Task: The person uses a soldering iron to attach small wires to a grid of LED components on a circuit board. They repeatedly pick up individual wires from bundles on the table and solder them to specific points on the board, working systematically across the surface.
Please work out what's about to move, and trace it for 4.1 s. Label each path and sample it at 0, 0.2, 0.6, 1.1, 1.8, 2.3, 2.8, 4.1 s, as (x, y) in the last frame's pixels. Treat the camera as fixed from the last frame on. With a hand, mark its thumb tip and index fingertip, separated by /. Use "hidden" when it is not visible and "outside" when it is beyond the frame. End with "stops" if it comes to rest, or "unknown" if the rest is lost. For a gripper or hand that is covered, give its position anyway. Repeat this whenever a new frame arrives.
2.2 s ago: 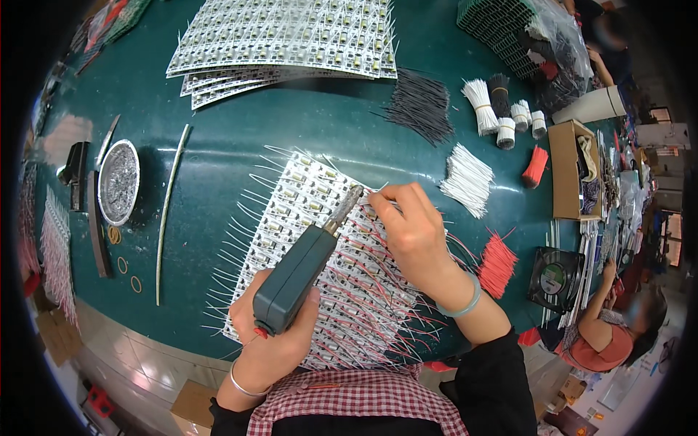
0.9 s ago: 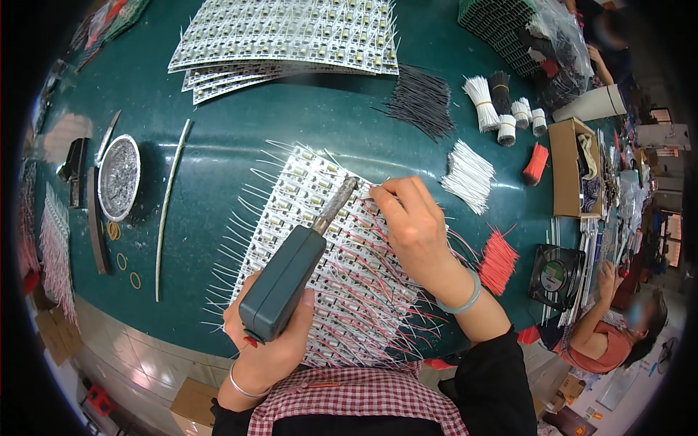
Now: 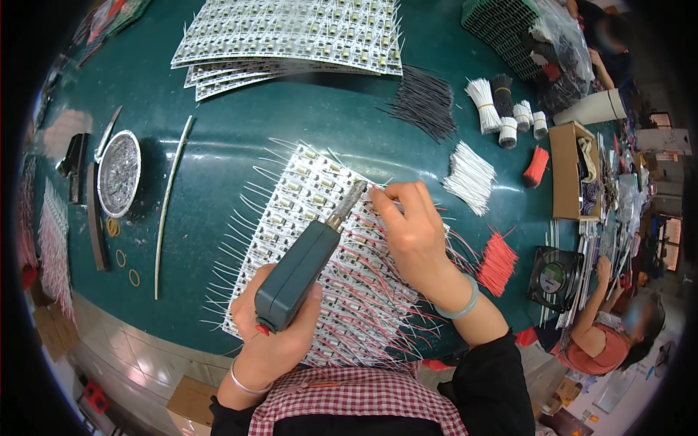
dark green soldering iron gun: (305, 262) (309, 258) (308, 258) (95, 265) (294, 282) (299, 276) (284, 282) (291, 294)
left hand: (314, 286)/(304, 276) (315, 283)/(305, 275) (311, 282)/(298, 273) (122, 269)/(112, 257) (305, 303)/(296, 295) (306, 297)/(298, 291) (299, 301)/(291, 290) (299, 314)/(289, 307)

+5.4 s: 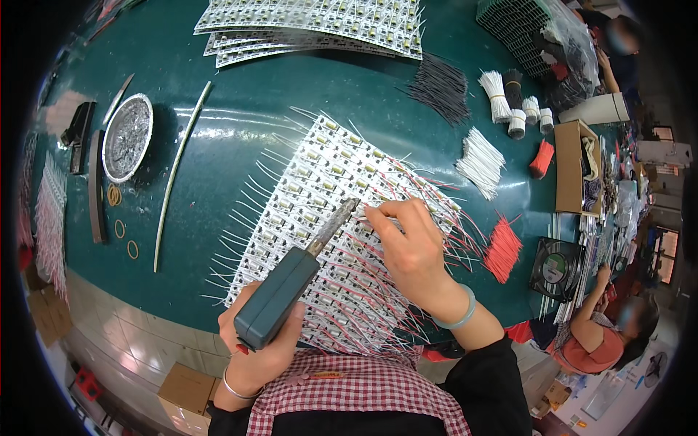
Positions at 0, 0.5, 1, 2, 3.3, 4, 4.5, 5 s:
dark green soldering iron gun: (285, 284) (287, 284) (294, 279) (120, 267) (272, 292) (292, 282) (84, 369) (184, 289)
left hand: (296, 308)/(287, 291) (298, 305)/(289, 291) (301, 302)/(294, 291) (151, 280)/(129, 263) (289, 311)/(279, 292) (299, 304)/(294, 292) (114, 307)/(103, 296) (219, 311)/(186, 276)

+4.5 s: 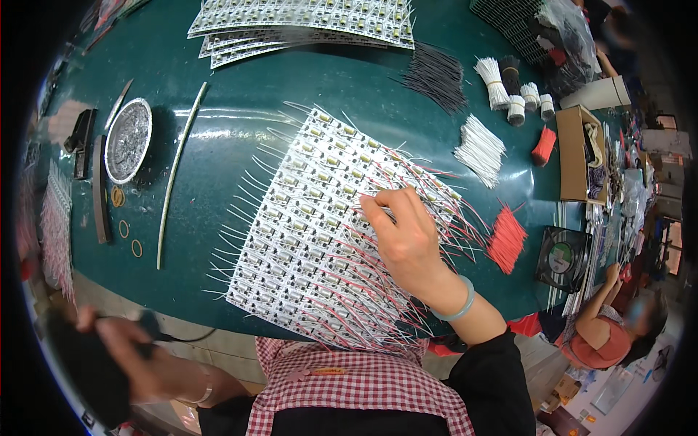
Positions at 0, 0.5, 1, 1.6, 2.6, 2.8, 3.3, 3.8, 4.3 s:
dark green soldering iron gun: (87, 360) (186, 282) (277, 295) (288, 291) (266, 298) (268, 302) (275, 307) (280, 305) (272, 308)
left hand: (118, 300)/(107, 289) (221, 303)/(189, 270) (291, 318)/(282, 302) (294, 311)/(284, 300) (282, 317)/(271, 297) (283, 321)/(272, 301) (286, 324)/(276, 311) (287, 321)/(278, 313) (283, 327)/(274, 311)
right hand: (379, 222)/(371, 199) (385, 226)/(378, 202) (373, 238)/(362, 214) (372, 238)/(362, 214) (379, 250)/(372, 225) (370, 257)/(360, 231) (365, 252)/(356, 229) stops

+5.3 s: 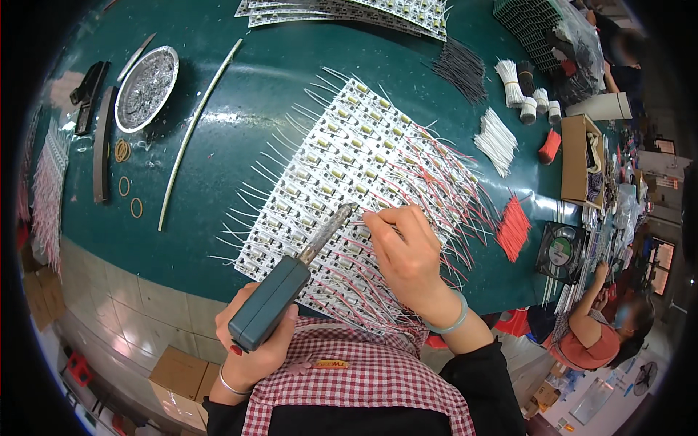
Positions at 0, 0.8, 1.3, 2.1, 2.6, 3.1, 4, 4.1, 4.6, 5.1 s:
dark green soldering iron gun: (278, 291) (286, 289) (278, 291) (283, 290) (288, 289) (221, 299) (233, 288) (246, 297) (280, 302) (283, 301)
left hand: (289, 310)/(281, 293) (292, 307)/(283, 297) (290, 309)/(282, 293) (292, 308)/(284, 295) (294, 306)/(284, 298) (233, 304)/(217, 291) (260, 319)/(237, 284) (270, 323)/(252, 294) (288, 319)/(279, 309) (290, 320)/(280, 312)

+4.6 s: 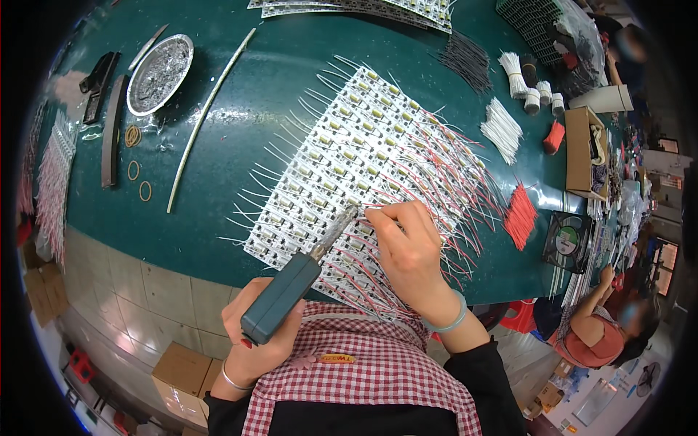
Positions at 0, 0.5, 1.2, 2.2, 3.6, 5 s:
dark green soldering iron gun: (289, 286) (293, 284) (290, 285) (252, 282) (287, 295) (267, 305)
left hand: (297, 303)/(289, 292) (299, 304)/(289, 295) (296, 300)/(289, 290) (278, 305)/(263, 283) (286, 312)/(279, 305) (280, 323)/(271, 307)
right hand: (380, 229)/(373, 213) (380, 230)/(373, 212) (381, 230)/(373, 210) (419, 250)/(413, 229) (368, 242)/(363, 225) (361, 254)/(354, 241)

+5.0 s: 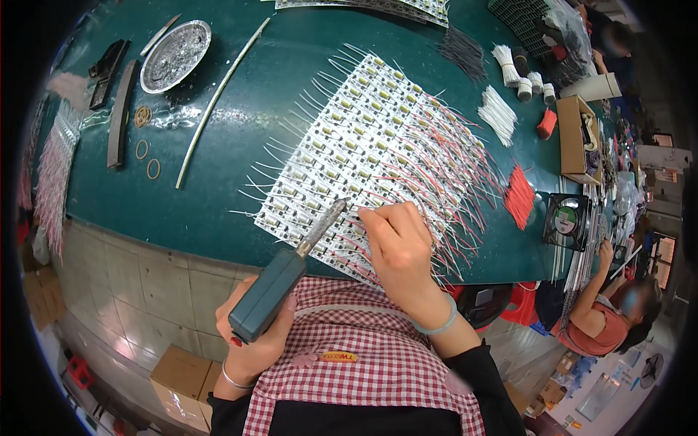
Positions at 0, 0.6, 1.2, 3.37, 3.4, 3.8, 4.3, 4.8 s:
dark green soldering iron gun: (277, 282) (284, 283) (271, 289) (267, 298) (267, 299) (260, 301) (267, 307) (268, 309)
left hand: (290, 302)/(280, 285) (290, 302)/(282, 288) (284, 303)/(276, 290) (277, 316)/(269, 302) (278, 316)/(269, 302) (273, 319)/(262, 303) (274, 323)/(266, 312) (276, 323)/(268, 313)
right hand: (371, 229)/(365, 214) (372, 230)/(368, 212) (373, 230)/(367, 211) (369, 241)/(360, 230) (369, 240)/(361, 230) (382, 266)/(377, 255) (352, 250)/(348, 243) (354, 249)/(348, 243)

